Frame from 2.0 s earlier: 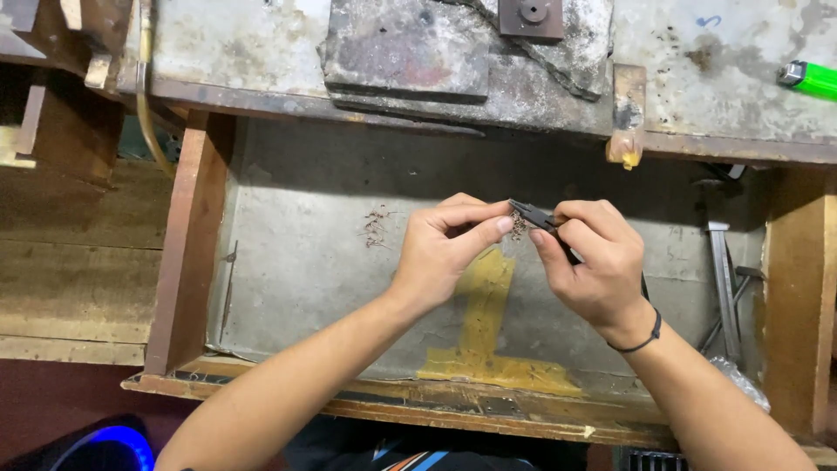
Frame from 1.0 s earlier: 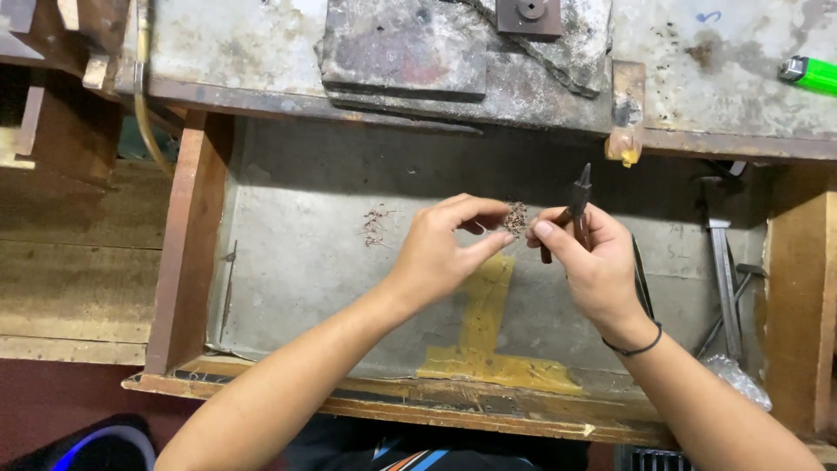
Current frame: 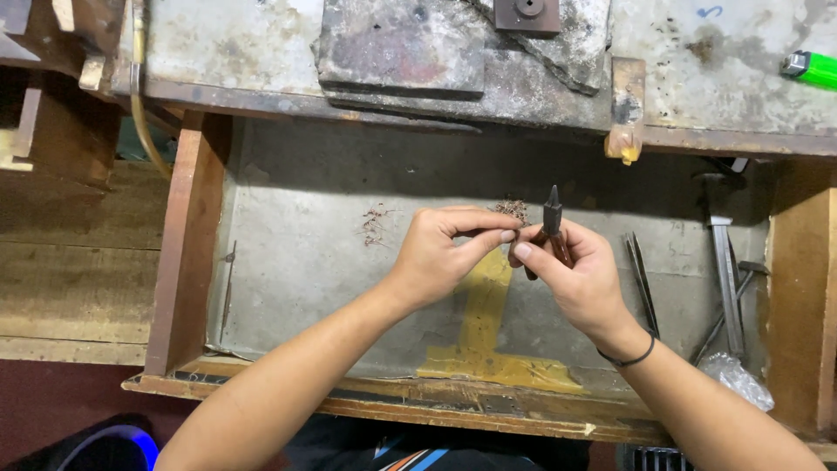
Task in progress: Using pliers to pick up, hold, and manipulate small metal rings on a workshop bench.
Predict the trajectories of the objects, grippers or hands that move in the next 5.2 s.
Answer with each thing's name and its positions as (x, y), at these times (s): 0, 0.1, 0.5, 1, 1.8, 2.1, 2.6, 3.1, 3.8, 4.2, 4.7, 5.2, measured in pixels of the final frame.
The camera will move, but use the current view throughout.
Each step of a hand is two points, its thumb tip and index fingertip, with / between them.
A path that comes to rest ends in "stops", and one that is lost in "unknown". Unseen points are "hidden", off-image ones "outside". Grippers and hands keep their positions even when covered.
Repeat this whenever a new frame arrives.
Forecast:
small dark pliers: (552, 226) (552, 226) (555, 226) (540, 236) (542, 232) (540, 233) (540, 232) (540, 230) (519, 240) (528, 249) (524, 242) (526, 242)
tiny wire ring link: (515, 235) (515, 235) (517, 232) (509, 211) (515, 212) (514, 212) (512, 211) (507, 212) (504, 208) (512, 211) stops
left hand: (508, 232)/(518, 219) (509, 233)/(519, 218) (513, 234)/(519, 216) (501, 210)/(506, 196) (508, 215)/(514, 202) (505, 215)/(513, 201) (506, 216)/(512, 203) (506, 225)/(503, 204) (502, 215)/(506, 199) (502, 216)/(509, 202) (497, 212)/(500, 196) (506, 220)/(510, 205)
right hand: (516, 244)/(519, 242) (516, 245)/(519, 243) (518, 241)/(521, 240) (540, 229)/(543, 266) (539, 232)/(550, 257) (536, 231)/(548, 259) (534, 230)/(546, 263) (537, 227)/(553, 256) (538, 237)/(520, 277) (545, 245)/(546, 286) (539, 238)/(540, 280) (542, 239)/(538, 283)

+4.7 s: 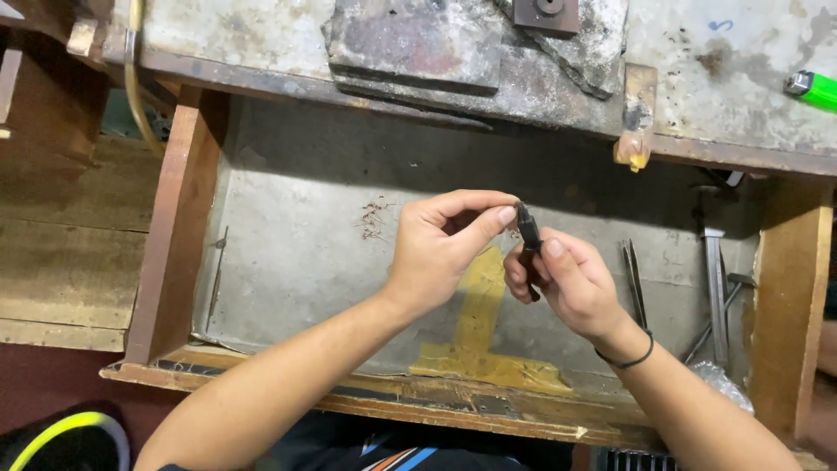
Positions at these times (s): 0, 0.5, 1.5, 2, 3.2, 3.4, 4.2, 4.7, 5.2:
small dark pliers: (531, 242) (535, 243) (546, 236) (541, 244) (548, 266) (549, 278) (555, 319) (541, 255) (532, 239)
tiny wire ring link: (518, 205) (524, 206) (522, 208) (526, 215) (541, 244) (541, 258) (538, 304) (528, 227) (520, 210)
left hand: (509, 210)/(513, 195) (520, 219)/(525, 204) (514, 220)/(517, 200) (518, 222)/(527, 207) (532, 246)/(544, 225) (535, 260)/(551, 241) (531, 308)/(550, 294) (519, 233)/(530, 216) (512, 215)/(520, 203)
right hand: (547, 239)/(545, 282) (552, 240)/(545, 284) (542, 236)/(544, 263) (551, 242)/(553, 284) (559, 262)/(509, 289) (560, 277)/(511, 306) (558, 302)/(589, 327) (551, 260)/(555, 294) (538, 247)/(537, 279)

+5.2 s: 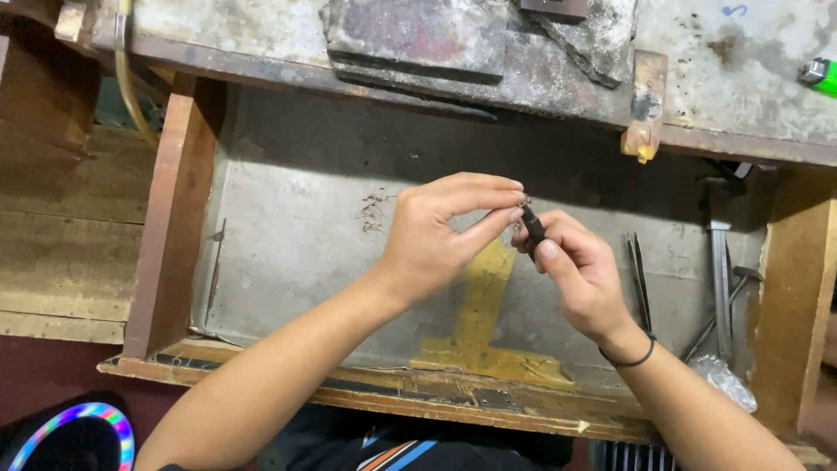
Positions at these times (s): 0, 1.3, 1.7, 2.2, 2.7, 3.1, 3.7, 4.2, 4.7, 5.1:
small dark pliers: (536, 233) (534, 230) (537, 230) (556, 219) (557, 219) (558, 222) (553, 209) (541, 222) stops
tiny wire ring link: hidden hidden hidden hidden hidden hidden (498, 173) (516, 188) stops
left hand: (517, 208)/(525, 196) (512, 203)/(522, 194) (513, 201)/(524, 190) (384, 179)/(389, 166) (378, 198)/(384, 189) (391, 188)/(394, 187) (482, 189)/(493, 178) (508, 197)/(511, 185) stops
right hand: (543, 241)/(540, 273) (543, 235)/(543, 271) (542, 230)/(548, 271) (556, 227)/(570, 243) (561, 227)/(572, 248) (562, 231)/(579, 256) (554, 212)/(561, 237) (539, 228)/(549, 244) (541, 225)/(554, 262) (544, 220)/(552, 249)

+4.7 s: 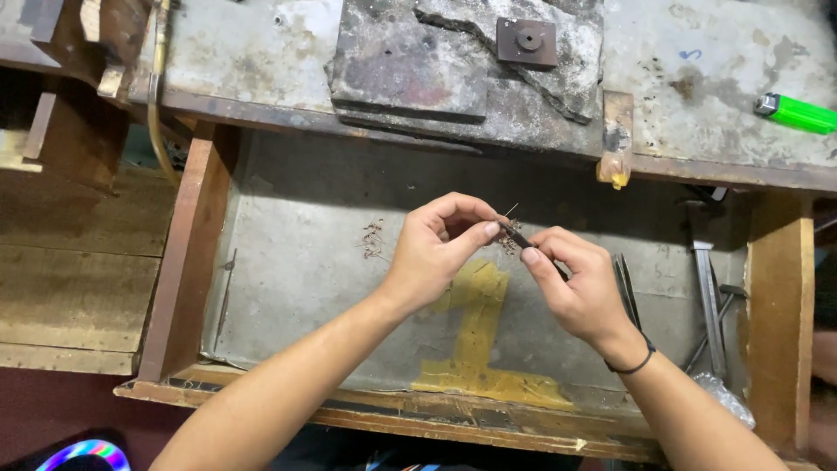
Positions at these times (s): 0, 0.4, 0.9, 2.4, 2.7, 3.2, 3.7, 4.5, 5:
small dark pliers: (528, 246) (531, 242) (529, 240) (541, 234) (543, 235) (547, 237) (550, 233) (568, 232) (557, 235)
tiny wire ring link: (506, 215) (503, 215) (501, 217) (511, 214) (512, 216) (517, 218) (515, 222) (516, 249) (520, 249)
left hand: (500, 224)/(498, 215) (496, 225)/(496, 215) (494, 226)/(492, 215) (504, 233)/(505, 204) (505, 235)/(507, 203) (507, 239)/(509, 206) (512, 245)/(514, 199) (511, 253)/(517, 240) (517, 252)/(525, 233)
right hand: (527, 247)/(541, 281) (529, 242)/(539, 268) (525, 243)/(537, 264) (540, 238)/(545, 256) (539, 238)/(547, 256) (543, 238)/(553, 261) (545, 235)/(558, 258) (531, 243)/(532, 243) (526, 253)/(524, 249)

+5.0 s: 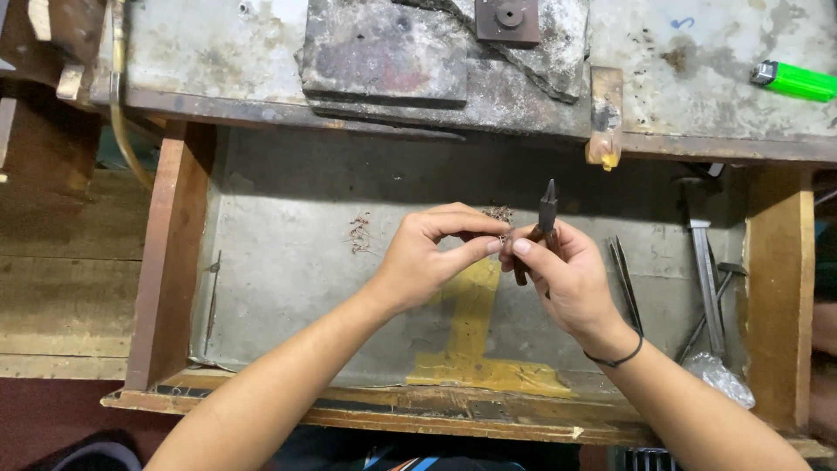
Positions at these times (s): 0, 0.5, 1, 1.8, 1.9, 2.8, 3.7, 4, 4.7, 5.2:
small dark pliers: (545, 222) (550, 222) (548, 231) (522, 240) (522, 240) (525, 237) (514, 256) (516, 255) (517, 244) (520, 247)
tiny wire ring link: (506, 239) (508, 240) (506, 238) (497, 222) (497, 222) (495, 219) (499, 220) (500, 221) (493, 219) (498, 230)
left hand: (502, 243)/(509, 223) (503, 243)/(506, 228) (500, 243)/(502, 228) (494, 227)/(492, 206) (493, 227)/(495, 206) (492, 232)/(489, 212) (489, 229)/(492, 209) (489, 227)/(492, 210) (487, 232)/(486, 214) (488, 238)/(488, 225)
right hand: (514, 243)/(512, 239) (518, 239)/(515, 237) (512, 249)/(512, 245) (522, 239)/(525, 273) (521, 239)/(524, 273) (521, 234)/(529, 266) (527, 253)/(490, 289) (531, 251)/(523, 291) (517, 246)/(518, 279) (518, 251)/(522, 274)

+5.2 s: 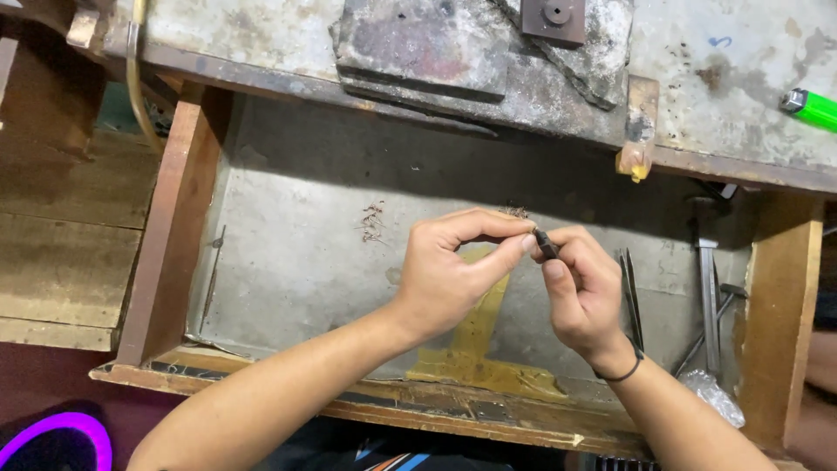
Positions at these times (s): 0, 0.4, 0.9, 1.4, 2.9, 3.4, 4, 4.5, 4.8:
small dark pliers: (549, 251) (554, 253) (547, 259) (556, 276) (558, 322) (548, 275) (552, 230) stops
tiny wire ring link: (534, 232) (540, 237) (538, 234) (548, 255) (545, 309) (539, 261) (499, 215) hidden hidden
left hand: (528, 239)/(530, 226) (530, 245)/(536, 232) (532, 244)/(539, 225) (540, 255)/(552, 236) (539, 312)/(557, 292) (536, 264)/(546, 249) (492, 217)/(504, 211) (467, 246)/(469, 243) (489, 224)/(502, 219)
right hand: (549, 255)/(547, 279) (549, 256)/(557, 280) (557, 264)/(554, 298) (569, 278)/(564, 313) (563, 312)/(592, 336) (564, 275)/(575, 301) (529, 249)/(559, 268) (534, 238)/(552, 260) (536, 236)/(552, 257)

